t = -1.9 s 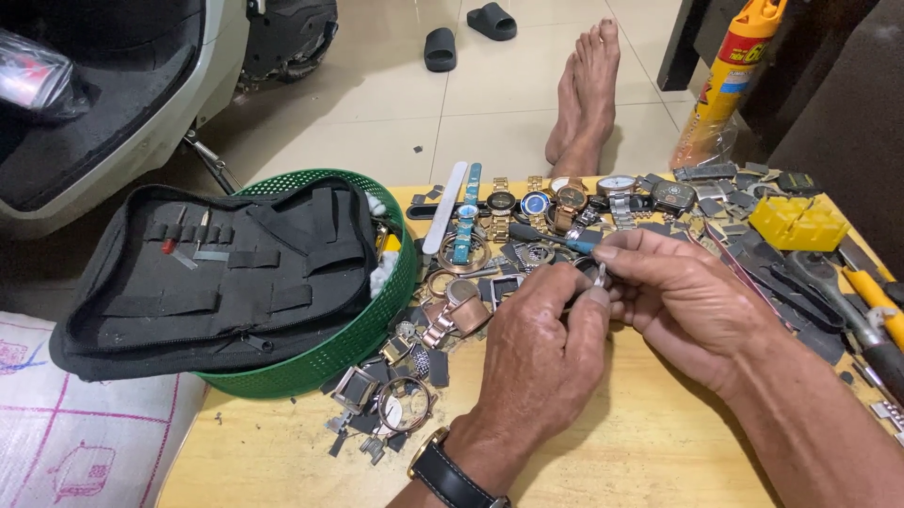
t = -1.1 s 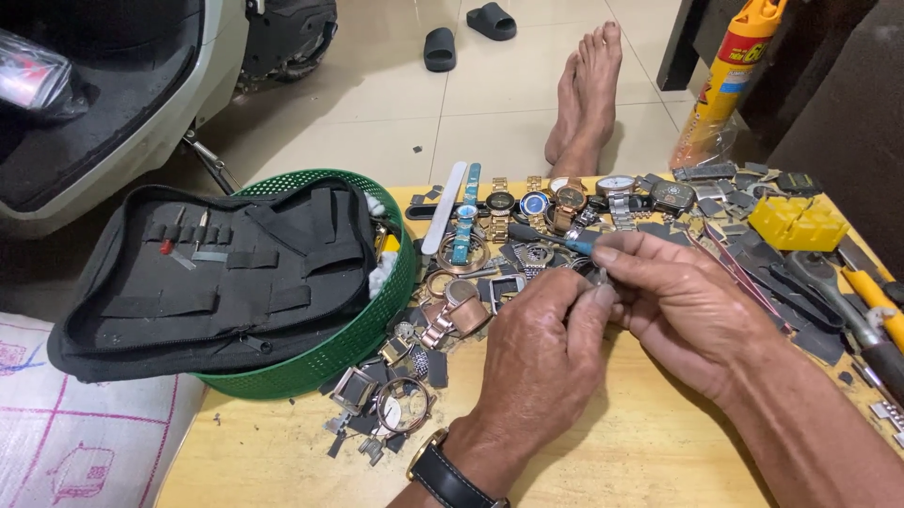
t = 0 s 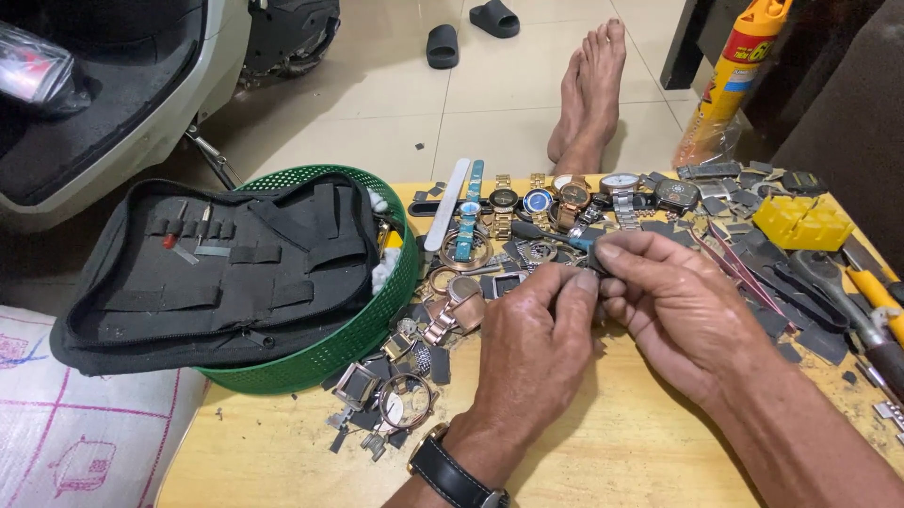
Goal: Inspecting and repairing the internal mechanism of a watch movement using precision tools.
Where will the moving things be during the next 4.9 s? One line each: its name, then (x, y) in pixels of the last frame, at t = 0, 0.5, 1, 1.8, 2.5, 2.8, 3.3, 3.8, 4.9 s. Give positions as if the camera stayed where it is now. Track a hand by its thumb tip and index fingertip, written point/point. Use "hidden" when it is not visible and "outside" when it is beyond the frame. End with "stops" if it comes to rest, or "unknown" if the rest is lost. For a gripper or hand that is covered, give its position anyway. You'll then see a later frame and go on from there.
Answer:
left hand: (592, 287)/(602, 296) (594, 294)/(603, 303) (584, 294)/(593, 298) (581, 292)/(589, 302) (579, 297)/(587, 300) (577, 295)/(585, 304) (585, 297)/(592, 302) (581, 293)/(590, 303) (578, 288)/(584, 299)
right hand: (615, 254)/(602, 240) (611, 251)/(601, 250) (604, 256)/(589, 250) (596, 255)/(577, 252) (592, 256)/(579, 260) (592, 259)/(580, 258) (601, 246)/(593, 253) (598, 248)/(584, 246) (596, 254)/(583, 240)

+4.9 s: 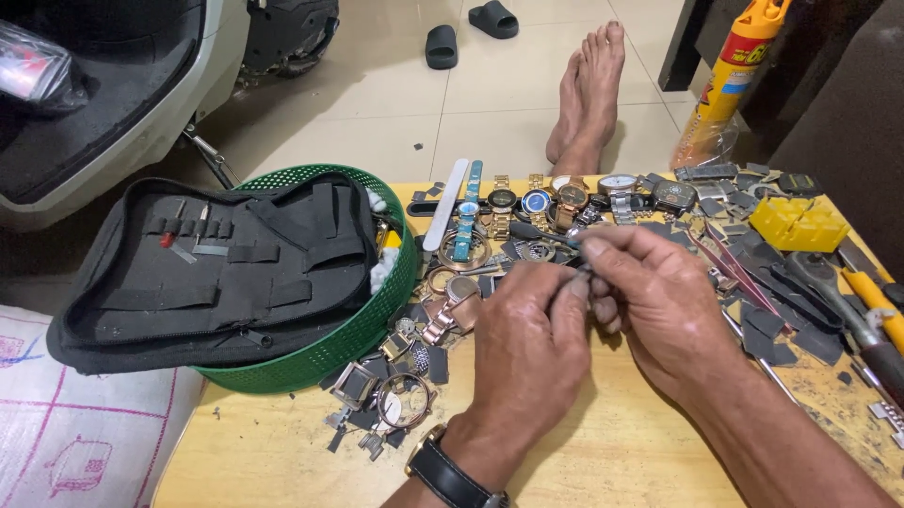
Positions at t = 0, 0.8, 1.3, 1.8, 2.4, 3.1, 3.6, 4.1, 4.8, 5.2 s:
right hand: (596, 253)/(583, 240) (602, 246)/(595, 239) (592, 261)/(587, 238) (579, 269)/(570, 254) (578, 266)/(571, 255) (584, 270)/(578, 251) (583, 267)/(577, 250) (593, 257)/(588, 244) (589, 269)/(586, 255) (587, 267)/(588, 252)

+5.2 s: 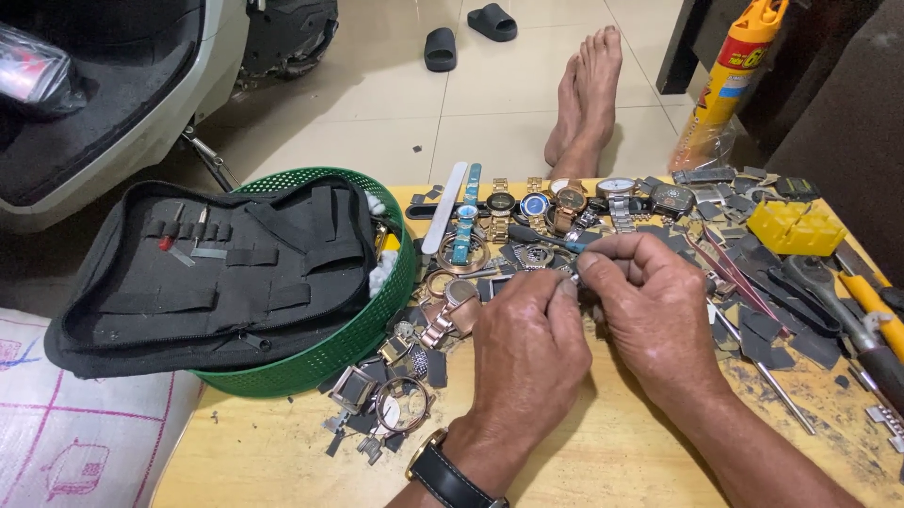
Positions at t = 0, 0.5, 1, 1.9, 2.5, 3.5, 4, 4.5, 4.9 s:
left hand: (564, 294)/(574, 309) (564, 290)/(574, 305) (574, 293)/(584, 309) (567, 291)/(576, 299) (562, 285)/(571, 280) (568, 284)/(576, 294) stops

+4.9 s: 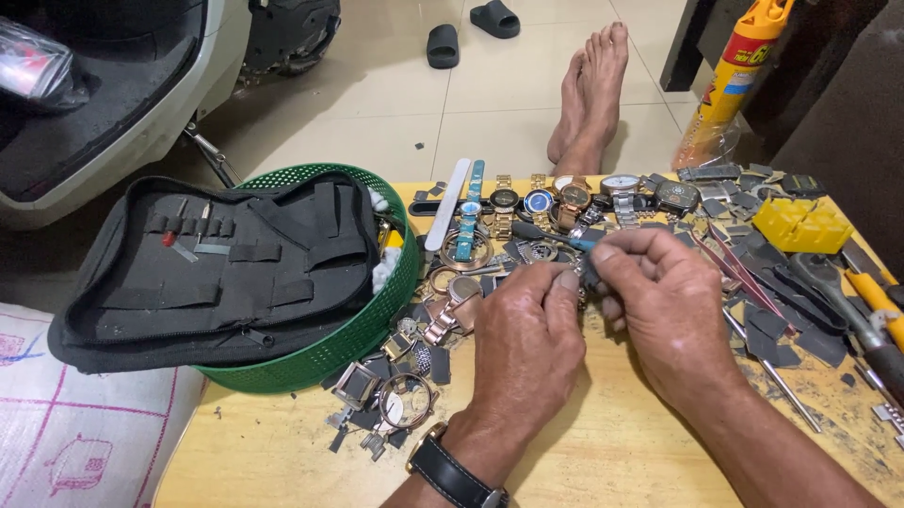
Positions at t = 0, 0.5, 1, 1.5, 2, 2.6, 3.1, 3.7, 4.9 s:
small dark sandpaper piece: (589, 268) (571, 255) (585, 257) (599, 263) (573, 255) (577, 253) (584, 248) (590, 245) (573, 261)
left hand: (567, 284)/(580, 291) (568, 277)/(584, 281) (589, 290)/(601, 300) (573, 283)/(585, 282) (575, 284)/(587, 287) (574, 284)/(589, 282) (575, 282)/(590, 281) (569, 277)/(582, 286) (573, 291)/(588, 286)
right hand: (603, 260)/(601, 248) (586, 256)/(566, 270) (595, 246)/(588, 275) (619, 240)/(596, 250) (590, 253)/(569, 267) (592, 252)/(573, 259) (594, 246)/(579, 255) (601, 247)/(586, 246) (589, 265)/(573, 250)

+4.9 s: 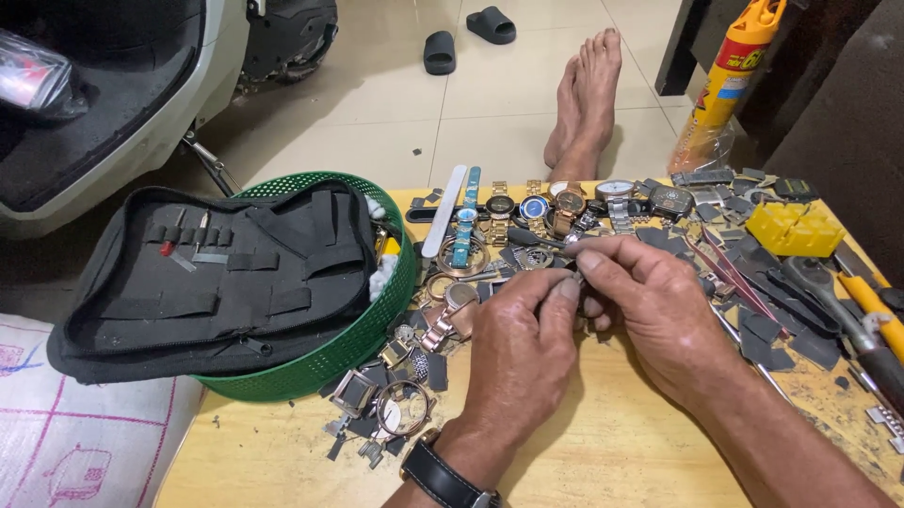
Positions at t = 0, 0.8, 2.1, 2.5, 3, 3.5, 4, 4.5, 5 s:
right hand: (587, 266)/(570, 252) (589, 263)/(570, 246) (602, 255)/(575, 241) (603, 254)/(593, 238) (591, 264)/(583, 250) (588, 261)/(584, 242) (578, 259)/(570, 235) (581, 259)/(573, 247) (588, 247)/(586, 237)

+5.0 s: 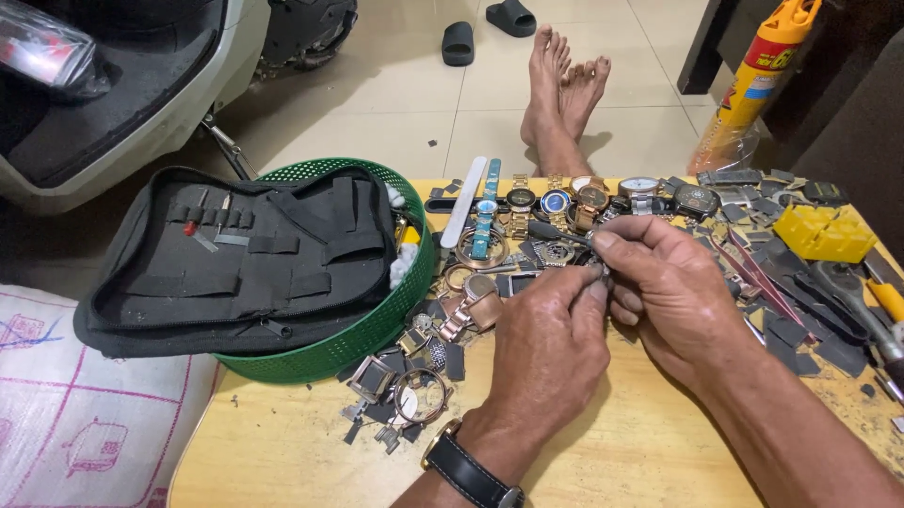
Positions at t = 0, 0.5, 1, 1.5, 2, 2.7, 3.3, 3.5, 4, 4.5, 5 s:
small dark sandpaper piece: (595, 255) (591, 258) (599, 250) (595, 266) (593, 268) (617, 258) (592, 246) (594, 250) (598, 257) stops
left hand: (597, 293)/(609, 290) (605, 287)/(597, 321) (611, 295)/(613, 307) (604, 297)/(609, 306) (597, 292)/(603, 301) (606, 287)/(608, 305) (606, 287)/(615, 291) (599, 291)/(611, 287) (600, 293)/(612, 285) (603, 295)/(614, 290) (603, 292)/(610, 300)
right hand: (606, 240)/(604, 231) (602, 249)/(601, 235) (612, 239)/(607, 237) (603, 257)/(596, 237) (605, 255)/(597, 234) (627, 232)/(616, 230) (609, 243)/(586, 231) stops

